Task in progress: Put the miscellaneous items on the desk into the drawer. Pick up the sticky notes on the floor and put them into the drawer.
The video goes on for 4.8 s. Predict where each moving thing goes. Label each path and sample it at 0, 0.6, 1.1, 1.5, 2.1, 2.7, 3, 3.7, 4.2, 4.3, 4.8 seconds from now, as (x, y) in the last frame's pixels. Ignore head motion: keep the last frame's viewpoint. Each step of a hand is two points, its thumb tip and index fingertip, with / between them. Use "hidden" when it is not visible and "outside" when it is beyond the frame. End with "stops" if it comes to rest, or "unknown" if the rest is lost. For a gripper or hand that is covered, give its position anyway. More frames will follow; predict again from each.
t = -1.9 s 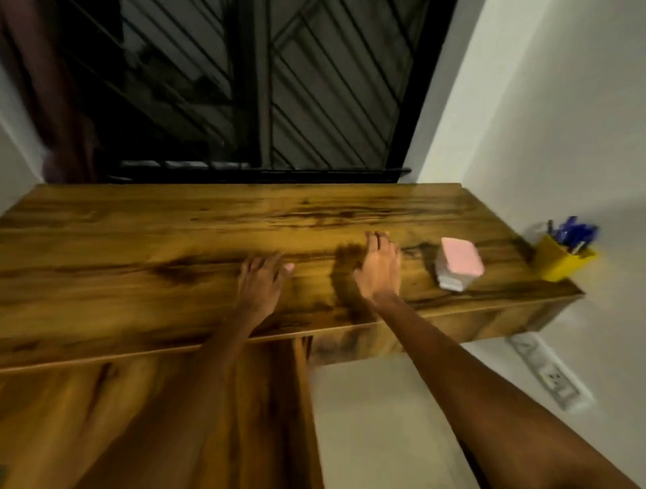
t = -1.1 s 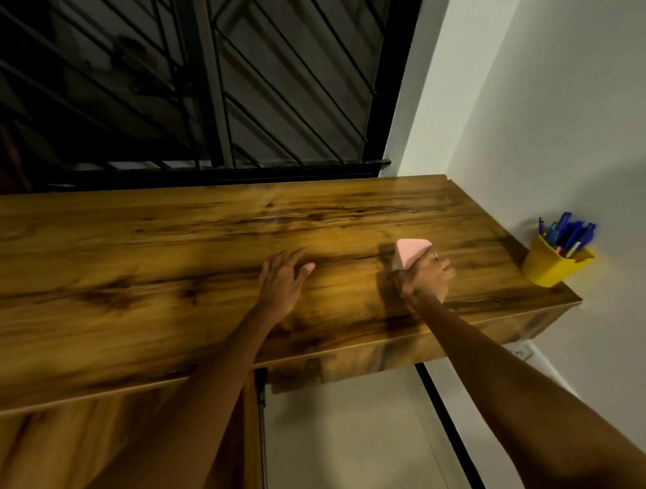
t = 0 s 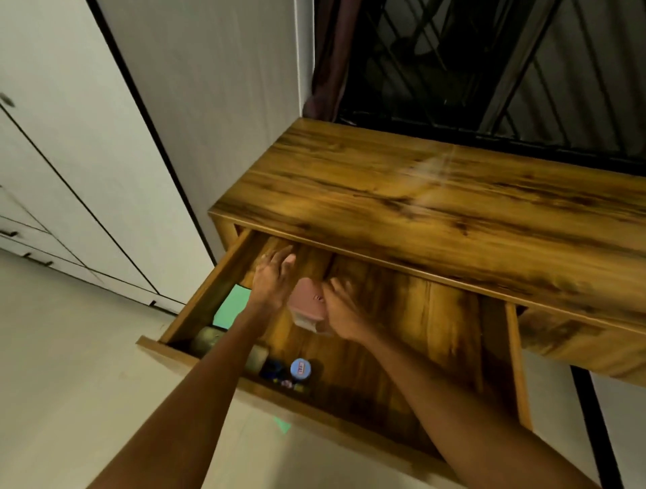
small plastic box with pink lid: (308, 303) (280, 328) (272, 351) (273, 340) (273, 340) (273, 340) (273, 340) hidden hidden hidden hidden
wooden desk drawer: (348, 353) (348, 353) (348, 353) (348, 353) (357, 343) (362, 305) (367, 294) (374, 272) (387, 275) stops
left hand: (290, 254)/(292, 246) (289, 280)/(291, 270) (294, 308)/(289, 285) (299, 403)/(321, 328) (326, 364)/(348, 292) (350, 286)/(372, 244) (356, 280)/(374, 241) (353, 275)/(359, 252) (394, 272)/(376, 243) (407, 267)/(381, 238) (577, 384)/(583, 330)
right hand: (318, 322)/(320, 278) (286, 346)/(289, 288) (277, 347)/(294, 288) (305, 425)/(303, 343) (312, 370)/(347, 299) (377, 318)/(402, 250) (389, 295)/(406, 246) (401, 291)/(409, 266) (401, 279)/(408, 254) (405, 288)/(418, 258) (576, 438)/(616, 408)

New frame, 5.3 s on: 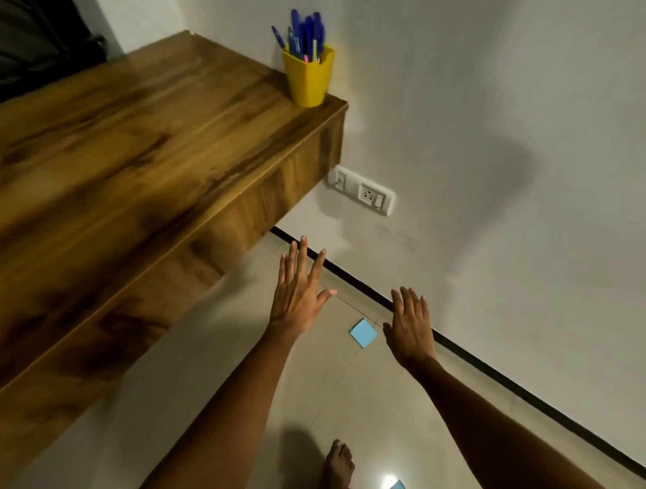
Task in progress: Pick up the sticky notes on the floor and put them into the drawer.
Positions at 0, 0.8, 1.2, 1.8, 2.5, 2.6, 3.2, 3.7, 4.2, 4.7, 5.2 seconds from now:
blue sticky note pad: (363, 333) (363, 333) (366, 332) (369, 343) (407, 419) (408, 424) (415, 450) (447, 481) outside hidden hidden
blue sticky note pad: (398, 485) (398, 485) (398, 485) (398, 485) (398, 485) outside outside outside outside outside outside
left hand: (336, 290)/(321, 246) (364, 313)/(358, 295) (367, 334)/(360, 321) (366, 344)/(361, 336) (406, 417)/(411, 414) (408, 420)/(412, 419) (417, 448)/(420, 446) (453, 472)/(451, 473) outside outside outside
right hand: (387, 337)/(400, 302) (376, 344)/(390, 329) (378, 353)/(389, 342) (392, 363)/(404, 358) (405, 480)/outside (400, 488)/outside outside outside outside outside outside

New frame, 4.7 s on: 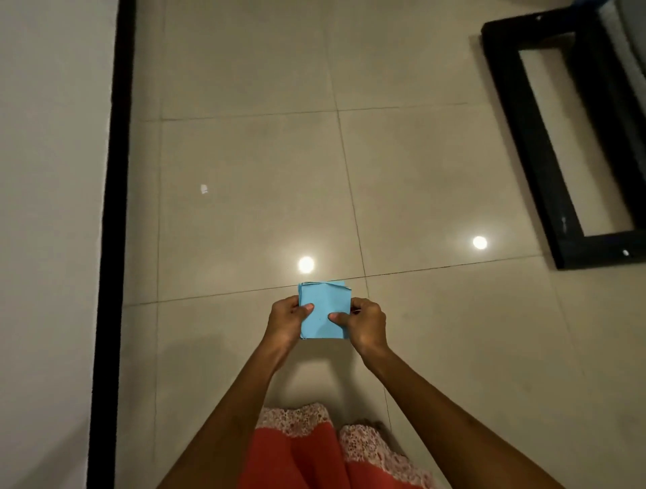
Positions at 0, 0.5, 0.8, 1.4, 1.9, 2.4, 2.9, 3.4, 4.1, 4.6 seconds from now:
blue sticky note pad: (325, 311) (425, 346) (523, 410) outside outside outside outside hidden hidden hidden
left hand: (311, 305)/(314, 301) (414, 329)/(414, 318) (520, 395)/(523, 380) outside outside (606, 487)/(604, 481) outside outside outside unknown
right hand: (330, 315)/(340, 304) (442, 348)/(439, 335) (532, 418)/(529, 402) outside outside outside outside outside unknown

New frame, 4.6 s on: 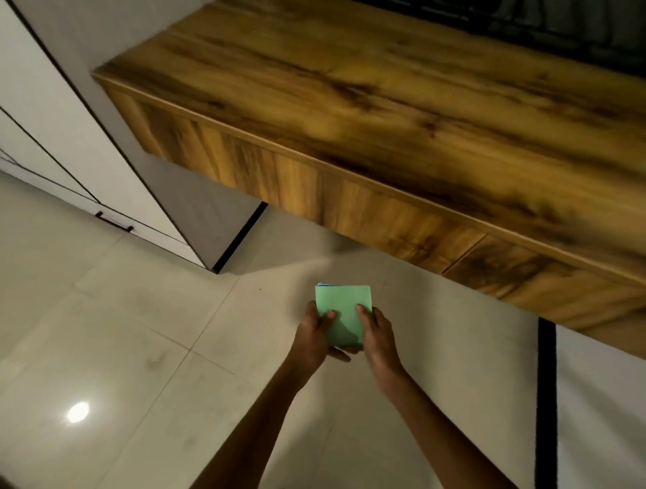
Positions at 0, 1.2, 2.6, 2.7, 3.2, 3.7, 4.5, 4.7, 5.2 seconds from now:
wooden desk drawer: (293, 190) (293, 190) (295, 192) (292, 190) (278, 201) (278, 203) (255, 252) (244, 267) (233, 279)
green sticky note pad: (343, 314) (318, 121) (318, 127) stops
left hand: (333, 311)/(334, 307) (295, 111)/(282, 120) (239, 147)/(225, 165) (246, 144)/(212, 146) (229, 169)/(195, 129) (232, 162)/(238, 169) (177, 233)/(177, 238) (156, 260)/(155, 265) (125, 263)/(131, 267)
right hand: (358, 306)/(353, 309) (337, 121)/(344, 131) (387, 218)/(370, 225) (387, 220)/(368, 226) (370, 243)/(368, 265) (306, 201)/(327, 203) (244, 312)/(259, 301) (222, 347)/(241, 332) (199, 375)/(224, 362)

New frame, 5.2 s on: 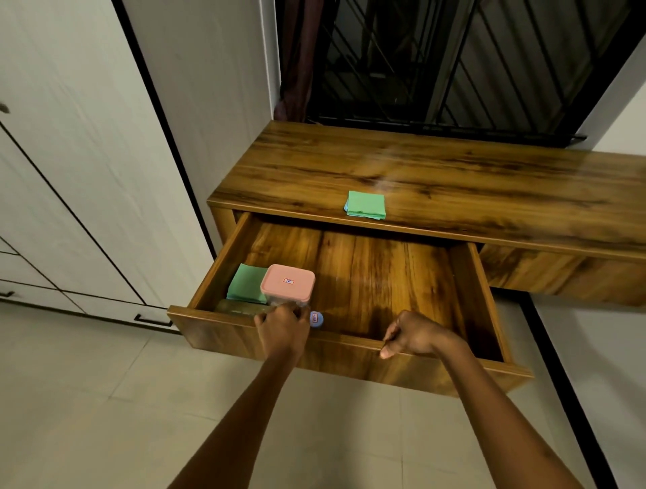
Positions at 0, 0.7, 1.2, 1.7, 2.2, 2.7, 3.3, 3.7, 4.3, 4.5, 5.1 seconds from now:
green sticky note pad: (365, 205) (363, 202) (363, 205) (359, 205) (343, 194) (262, 231) (258, 234) (251, 255) (246, 273) stops
left hand: (304, 303)/(297, 309) (347, 198)/(336, 195) (346, 201)/(339, 202) (341, 205)/(337, 208) (325, 204)/(327, 203) (252, 242)/(251, 240) (252, 243)/(254, 216) (253, 249)/(259, 245) (252, 259)/(258, 254) (254, 262)/(259, 259) (333, 309)/(330, 271)
right hand: (377, 353)/(381, 347) (369, 195)/(383, 200) (370, 209)/(387, 207) (362, 207)/(381, 212) (353, 202)/(354, 203) (281, 233)/(284, 227) (272, 240)/(273, 229) (273, 262)/(270, 253) (275, 269)/(280, 263) (287, 264)/(278, 264) (331, 293)/(323, 285)

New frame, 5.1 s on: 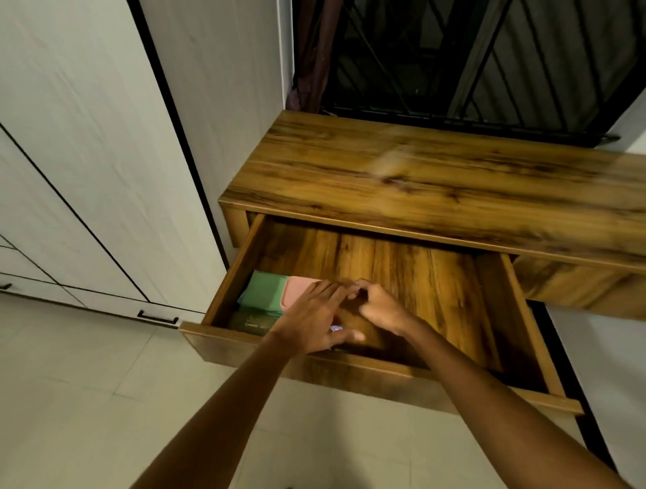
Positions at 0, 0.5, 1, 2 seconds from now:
wooden desk drawer: (378, 318) (370, 321) (372, 301) (367, 258)
left hand: (364, 332)/(358, 288) (353, 377)/(366, 307) (360, 336)/(374, 263) (353, 248)/(359, 221)
right hand: (357, 309)/(347, 299) (396, 397)/(394, 320) (393, 344)/(414, 266) (408, 256)/(417, 230)

